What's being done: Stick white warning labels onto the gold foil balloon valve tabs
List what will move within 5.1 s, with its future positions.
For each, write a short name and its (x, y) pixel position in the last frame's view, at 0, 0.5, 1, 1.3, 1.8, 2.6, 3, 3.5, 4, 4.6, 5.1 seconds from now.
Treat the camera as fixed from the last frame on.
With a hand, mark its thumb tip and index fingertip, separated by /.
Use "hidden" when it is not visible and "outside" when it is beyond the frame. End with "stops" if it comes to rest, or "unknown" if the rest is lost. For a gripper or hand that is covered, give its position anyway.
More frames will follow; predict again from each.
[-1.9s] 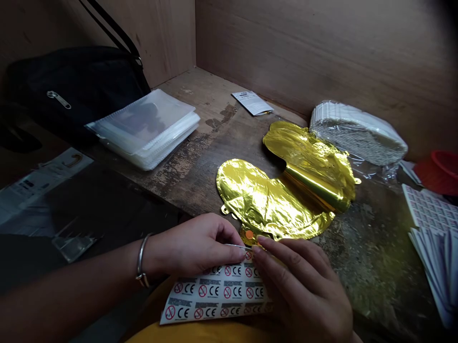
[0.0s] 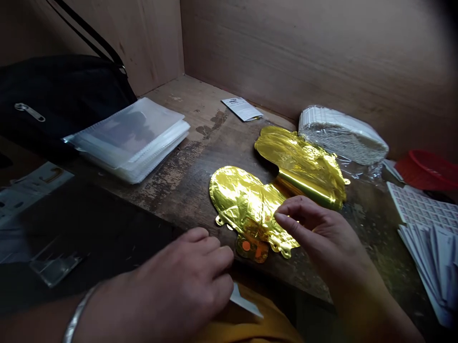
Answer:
sheet of CE warning labels: (242, 301) (248, 272) (248, 272) (248, 272) (248, 272) (248, 272) (248, 272) (248, 272) (248, 272) (236, 276) (227, 290)
gold foil balloon: (256, 204) (256, 204) (256, 204) (256, 204) (256, 204) (264, 204) (265, 200) (263, 200) (303, 159) stops
small warning label: (270, 220) (253, 226) (247, 228) (246, 228) (246, 230) (248, 228) hidden hidden hidden hidden hidden
left hand: (221, 272)/(222, 285) (227, 266)/(224, 272) (230, 266)/(225, 271) (230, 264)/(226, 270) (231, 263)/(228, 269) (216, 260)/(218, 267) (229, 262)/(225, 268) (242, 260)/(239, 262) (234, 253)/(241, 257) (240, 263)/(240, 260) (240, 278)/(236, 277)
right hand: (275, 217)/(276, 221) (257, 221)/(261, 229) (250, 224)/(254, 234) (252, 225)/(253, 233) (252, 222)/(263, 219) (254, 247)/(248, 246) (264, 224)/(262, 235) (261, 225)/(260, 235) (324, 156)/(329, 165) (263, 256)/(259, 259) (261, 265)/(255, 252)

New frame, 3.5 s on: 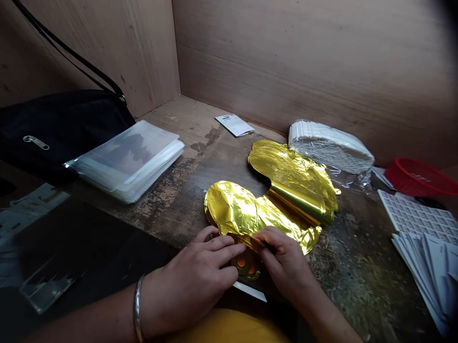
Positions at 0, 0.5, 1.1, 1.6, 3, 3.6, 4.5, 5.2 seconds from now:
sheet of CE warning labels: (250, 291) (250, 291) (227, 296) (218, 311) (244, 305) stops
gold foil balloon: (254, 215) (292, 173) stops
small warning label: hidden hidden hidden (234, 287) (244, 247) stops
left hand: (234, 279)/(232, 280) (227, 271)/(233, 275) (230, 282)/(231, 279) (230, 298)/(228, 297) (226, 270)/(224, 272) (227, 271)/(228, 273) (227, 270)/(227, 273) (231, 275)/(230, 278)
right hand: (253, 241)/(252, 251) (311, 169)/(317, 177) (253, 274)/(250, 277) (251, 283)/(244, 271) (247, 243)/(252, 251) (247, 245)/(250, 253) (247, 245)/(248, 254) (269, 233)/(272, 235)

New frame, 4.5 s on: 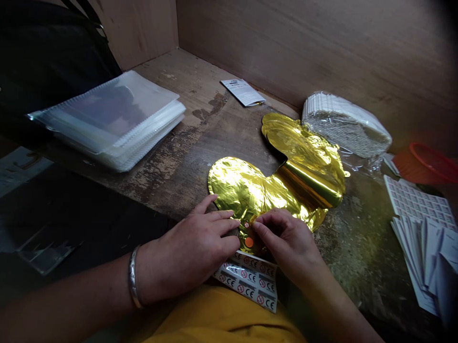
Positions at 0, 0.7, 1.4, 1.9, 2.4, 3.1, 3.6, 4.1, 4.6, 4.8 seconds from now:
sheet of CE warning labels: (248, 279) (248, 279) (248, 279) (248, 279) (248, 279) (248, 279) (254, 262) (241, 279) stops
gold foil balloon: (260, 192) (260, 192) (268, 197) (266, 193) (262, 192) (310, 150) (306, 149) stops
left hand: (233, 246)/(233, 249) (237, 251)/(236, 254) (226, 254)/(226, 259) (237, 249)/(234, 249) (240, 255)/(240, 255) (233, 250)/(243, 254) (252, 252)/(244, 243) (255, 255)/(253, 257) (243, 235)/(254, 260) (247, 246)/(256, 260)
right hand: (254, 222)/(254, 231) (278, 211)/(280, 213) (257, 238)/(254, 238) (260, 221)/(260, 222) (263, 211)/(266, 223) (351, 133)/(349, 139) (293, 248)/(287, 251) (265, 259)/(258, 249) (269, 258)/(257, 248) (267, 256)/(256, 251)

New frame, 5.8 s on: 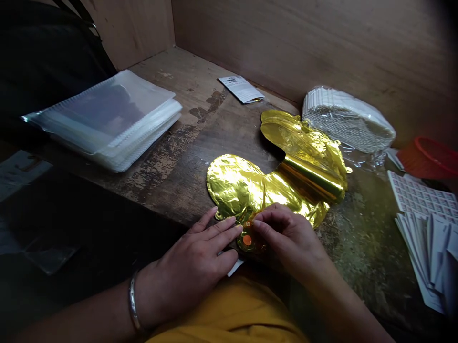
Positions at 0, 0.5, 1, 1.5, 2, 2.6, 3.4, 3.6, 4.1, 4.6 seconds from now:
sheet of CE warning labels: (235, 267) (235, 267) (235, 267) (235, 267) (235, 267) (235, 267) (268, 269) (260, 278) (258, 279) (246, 275)
gold foil balloon: (260, 191) (260, 191) (260, 191) (262, 194) (263, 196) (264, 187) (306, 145) stops
small warning label: hidden hidden hidden hidden hidden hidden hidden (239, 241) (239, 241) (249, 244)
left hand: (234, 258)/(235, 258) (233, 257)/(237, 257) (238, 258)/(235, 259) (228, 261)/(231, 261) (220, 261)/(231, 263) (239, 261)/(239, 259) (238, 254)/(247, 264) (252, 247)/(248, 256) (256, 252)/(249, 256) (252, 251)/(250, 255)
right hand: (254, 221)/(256, 229) (252, 220)/(254, 228) (250, 221)/(253, 228) (251, 246)/(249, 229) (252, 245)/(245, 235) (274, 210)/(268, 226) (324, 196)/(318, 179) (281, 262)/(274, 253) (275, 253)/(273, 237) (266, 250)/(261, 250)

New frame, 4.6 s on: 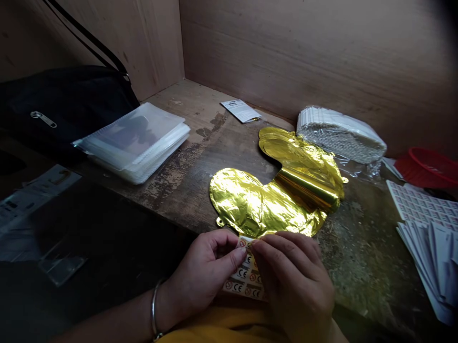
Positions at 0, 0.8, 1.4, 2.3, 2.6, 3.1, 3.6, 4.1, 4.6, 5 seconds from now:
gold foil balloon: (262, 205) (262, 205) (262, 205) (262, 205) (262, 205) (262, 205) (261, 205) (264, 200) (259, 198) (271, 185)
small warning label: (247, 244) (257, 229) (248, 229) (246, 229) (246, 229) (246, 230) (246, 230) hidden hidden hidden
left hand: (250, 250)/(249, 255) (234, 262)/(239, 265) (232, 259)/(237, 263) (232, 258)/(237, 261) (234, 258)/(235, 262) (235, 258)/(233, 263) (215, 256)/(224, 262) (231, 249)/(236, 254) (237, 256)/(243, 257) (235, 248)/(252, 247)
right hand: (261, 249)/(255, 248) (263, 225)/(266, 231) (252, 228)/(255, 237) (251, 227)/(253, 235) (253, 227)/(254, 235) (269, 217)/(277, 220) (253, 246)/(244, 237) (256, 222)/(269, 238) (260, 220)/(265, 222) (290, 182)/(291, 192)

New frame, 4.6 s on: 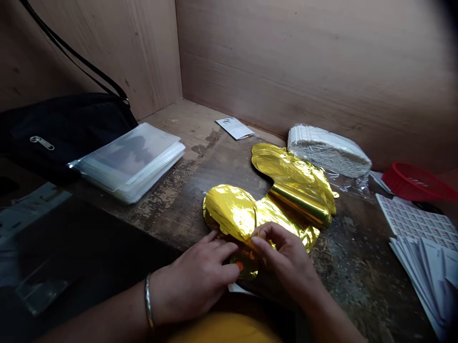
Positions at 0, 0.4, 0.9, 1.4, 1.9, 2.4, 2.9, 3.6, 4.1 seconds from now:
sheet of CE warning labels: (239, 289) (239, 289) (240, 287) (257, 291) (242, 281) (253, 274) (250, 279) (243, 273) (237, 303)
gold foil balloon: (252, 216) (264, 202) (297, 176) stops
left hand: (230, 280)/(236, 281) (228, 271)/(245, 269) (223, 274)/(233, 284) (230, 263)/(226, 262) (223, 255)/(223, 252) (219, 251)/(215, 241) (211, 269)/(201, 226) (215, 265)/(216, 270) (215, 261)/(208, 275)
right hand: (253, 240)/(258, 242) (282, 200)/(283, 210) (330, 171)/(327, 175) (292, 267)/(293, 252) (296, 273)/(301, 245) (296, 281)/(293, 254) (287, 288)/(284, 264) (290, 293)/(290, 295) (277, 288)/(272, 288)

